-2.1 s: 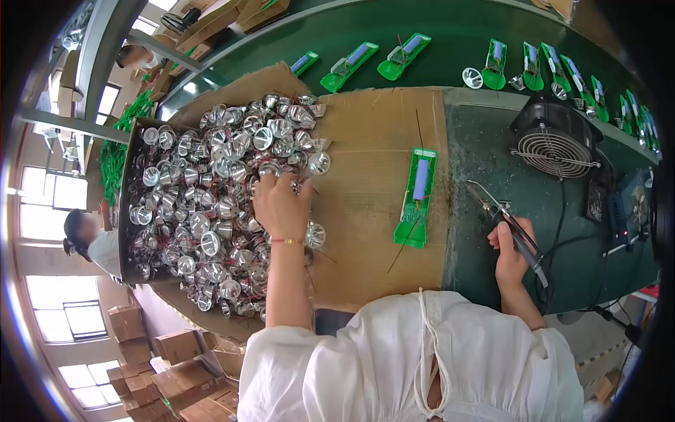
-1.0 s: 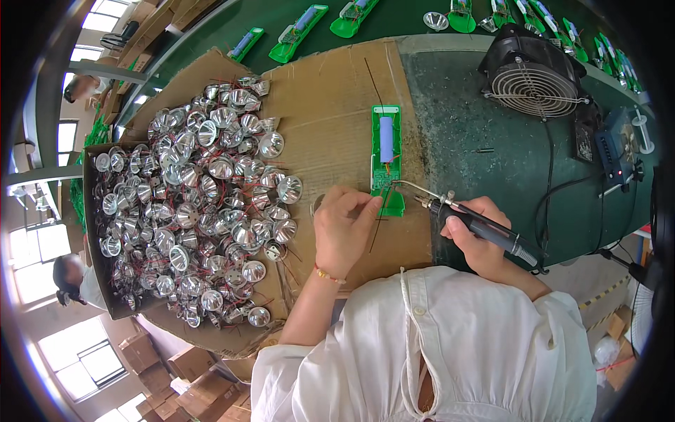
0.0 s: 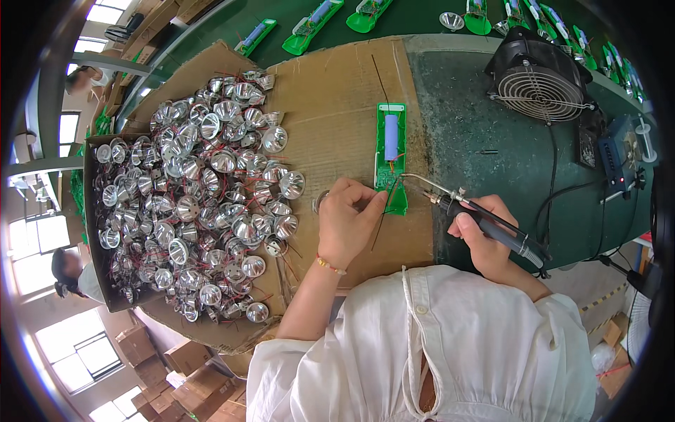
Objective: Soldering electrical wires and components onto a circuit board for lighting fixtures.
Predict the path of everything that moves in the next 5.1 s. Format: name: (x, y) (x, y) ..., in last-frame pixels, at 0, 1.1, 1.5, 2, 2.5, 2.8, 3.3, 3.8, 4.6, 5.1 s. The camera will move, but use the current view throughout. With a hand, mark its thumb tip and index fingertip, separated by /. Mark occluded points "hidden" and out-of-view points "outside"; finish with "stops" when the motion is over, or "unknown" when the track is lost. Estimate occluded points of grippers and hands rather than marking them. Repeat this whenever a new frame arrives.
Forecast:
soldering iron with solder feeder: (487, 225) (485, 216) (492, 215) (503, 198) (505, 205) (509, 202) (504, 215) (482, 218) (489, 219) (477, 211)
green lamp housing with battery: (391, 158) (391, 158) (391, 158) (443, 24) (465, 15) stops
green lamp housing with battery: (368, 13) (368, 13) (368, 13) (368, 13) (394, 24) (389, 150) stops
silver reflector cup with wires: (321, 203) (321, 200) (324, 197) (436, 62) (440, 25) stops
silver reflector cup with wires: hidden hidden hidden hidden (335, 205) (329, 206) (321, 208) (354, 206) (357, 202) (357, 196)
left hand: (380, 196)/(376, 195) (377, 188)/(371, 192) (372, 187)/(368, 193) (410, 33)/(401, 40) (365, 46)/(357, 54) (364, 173)/(353, 179) (338, 224)/(341, 219) (375, 188)/(369, 191) (375, 188)/(370, 191) (377, 182)/(372, 186)
right hand: (462, 214)/(465, 205) (457, 204)/(459, 198) (470, 202)/(472, 197) (481, 190)/(486, 184) (483, 193)/(486, 186) (487, 187)/(489, 180) (481, 201)/(484, 194) (456, 208)/(460, 200) (462, 207)/(466, 199) (448, 199)/(453, 193)

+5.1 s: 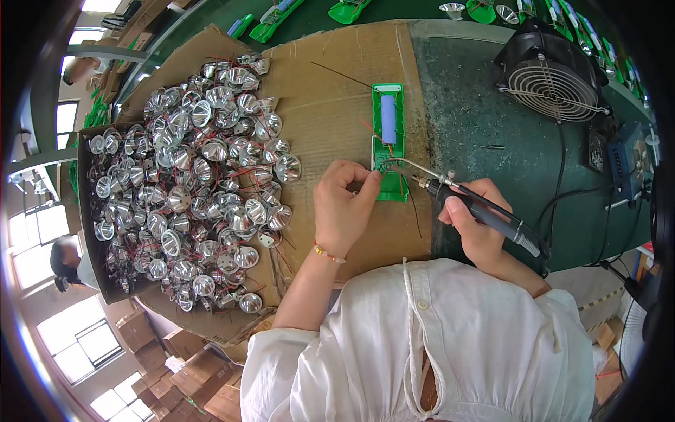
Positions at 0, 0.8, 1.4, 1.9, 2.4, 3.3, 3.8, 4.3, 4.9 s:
soldering iron with solder feeder: (480, 211) (493, 213) (508, 200) (513, 194) (514, 198) (479, 222) (481, 217) (477, 209) (499, 214)
green lamp housing with battery: (349, 8) (349, 8) outside (375, 72) (387, 144) stops
silver reflector cup with wires: (353, 191) (354, 186) (424, 2) stops
silver reflector cup with wires: hidden hidden hidden hidden (247, 137) (317, 188) (364, 223) (361, 220) (370, 219)
left hand: (375, 174)/(370, 177) (374, 175)/(370, 179) outside (384, 115)/(362, 80) (273, 122)/(262, 123) (377, 178)/(370, 180) (377, 177)/(369, 179) (377, 177)/(370, 181) (376, 175)/(363, 181)
right hand: (450, 196)/(455, 190) (468, 197)/(470, 190) (486, 184)/(490, 180) (496, 180)/(497, 178) (497, 180)/(496, 177) (449, 210)/(455, 201) (454, 205)/(457, 194) (446, 197)/(450, 192) (475, 199)/(478, 191)

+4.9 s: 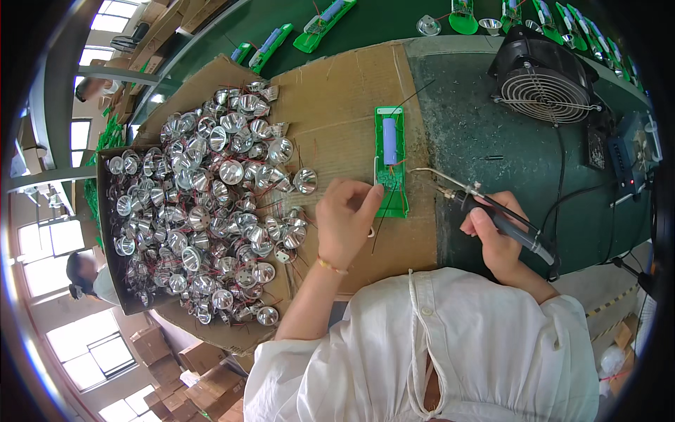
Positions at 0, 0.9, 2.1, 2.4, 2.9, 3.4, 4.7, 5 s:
soldering iron with solder feeder: (499, 222) (512, 212) (507, 222) (487, 224) (473, 228) (465, 223) stops
green lamp housing with battery: (391, 161) (402, 2) stops
silver reflector cup with wires: (369, 232) (381, 37) (436, 26) stops
silver reflector cup with wires: hidden hidden (307, 186) (328, 224) (362, 226) hidden hidden hidden
left hand: (382, 191)/(370, 198) (396, 2)/(368, 1) (284, 156)/(282, 158) (313, 180)/(317, 184) (360, 200)/(356, 195) (359, 190)/(352, 194) stops
right hand: (475, 209)/(478, 201) (488, 199)/(493, 195) (481, 209)/(486, 204) (459, 215)/(465, 207) (444, 221)/(448, 210) (433, 217)/(440, 206) (432, 210)/(436, 205) (439, 210)/(443, 203)

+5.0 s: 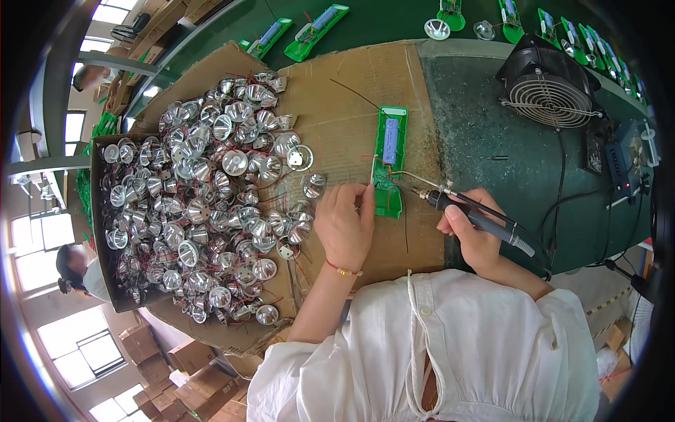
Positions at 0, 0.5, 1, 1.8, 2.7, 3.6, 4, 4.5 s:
soldering iron with solder feeder: (478, 218) (482, 223) (486, 224) (523, 214) (518, 208) (490, 232) (485, 230) (488, 227)
green lamp housing with battery: (389, 161) (389, 161) (389, 161) (414, 119) (451, 1) stops
green lamp housing with battery: (316, 32) (316, 32) (316, 32) (316, 32) (385, 116) (401, 171) stops
silver reflector cup with wires: hidden hidden (372, 229) (406, 190) (427, 26) stops
left hand: (370, 187)/(363, 193) (379, 197)/(374, 196) (381, 196)/(376, 196) (382, 156)/(376, 162) (389, 154)/(363, 112) (362, 201)/(359, 200) (389, 201)/(380, 204) (388, 196)/(380, 200)
right hand: (449, 207)/(452, 200) (451, 210)/(455, 206) (459, 212)/(462, 204) (501, 195)/(504, 191) (497, 192)/(500, 190) (466, 225)/(471, 213) (455, 222)/(458, 213) (460, 215)/(463, 210)

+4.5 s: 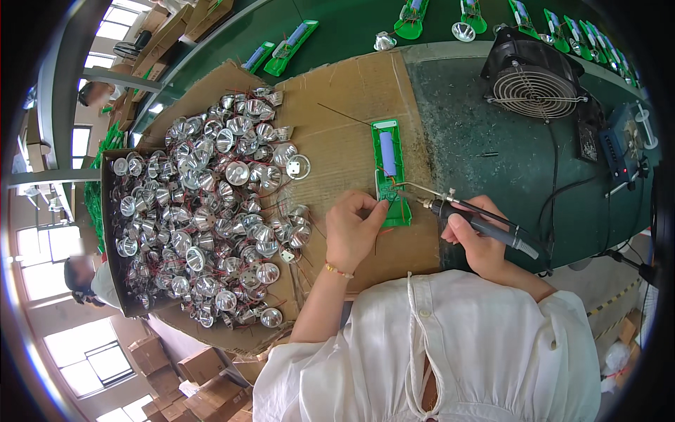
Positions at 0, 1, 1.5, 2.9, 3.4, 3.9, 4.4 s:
silver reflector cup with wires: hidden (379, 248) hidden (392, 252) stops
left hand: (384, 202)/(376, 207) (378, 216)/(376, 214) (382, 209)/(380, 208) (398, 217)/(393, 214) (392, 213)/(388, 214) stops
right hand: (453, 216)/(455, 211) (462, 227)/(465, 218) (456, 230)/(461, 217) stops

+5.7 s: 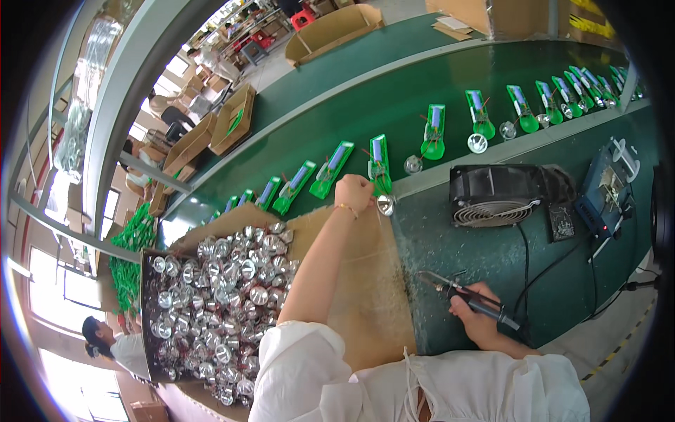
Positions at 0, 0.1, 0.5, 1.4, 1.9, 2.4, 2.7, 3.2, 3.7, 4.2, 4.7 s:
soldering iron with solder feeder: (477, 302) (475, 300) (477, 297) (482, 296) (482, 299) (485, 318) (472, 346) (468, 344) (470, 340) stops
green lamp housing with battery: (380, 164) (379, 154) (399, 161) stops
green lamp housing with battery: (332, 169) (332, 169) (340, 163) (378, 289) (390, 305) stops
silver reflector cup with wires: (385, 205) (385, 192) stops
silver reflector cup with wires: hidden hidden hidden (309, 337) (311, 330) (353, 347) (375, 352) (382, 361) stops
left hand: (372, 182)/(372, 189) (373, 173)/(370, 177) (344, 176)/(340, 160) (385, 313)/(372, 290) (325, 342)/(323, 326) (351, 324)/(350, 320) (381, 331)/(379, 332) (390, 333)/(387, 335) stops
right hand: (454, 297)/(461, 294) (454, 297)/(461, 293) (456, 293)/(462, 290) (460, 290)/(465, 288) (460, 294)/(464, 289) (462, 314)/(467, 306) (446, 346)/(452, 334) (441, 343)/(447, 334) (448, 338)/(450, 329) (438, 336)/(443, 329) (445, 332)/(448, 325)

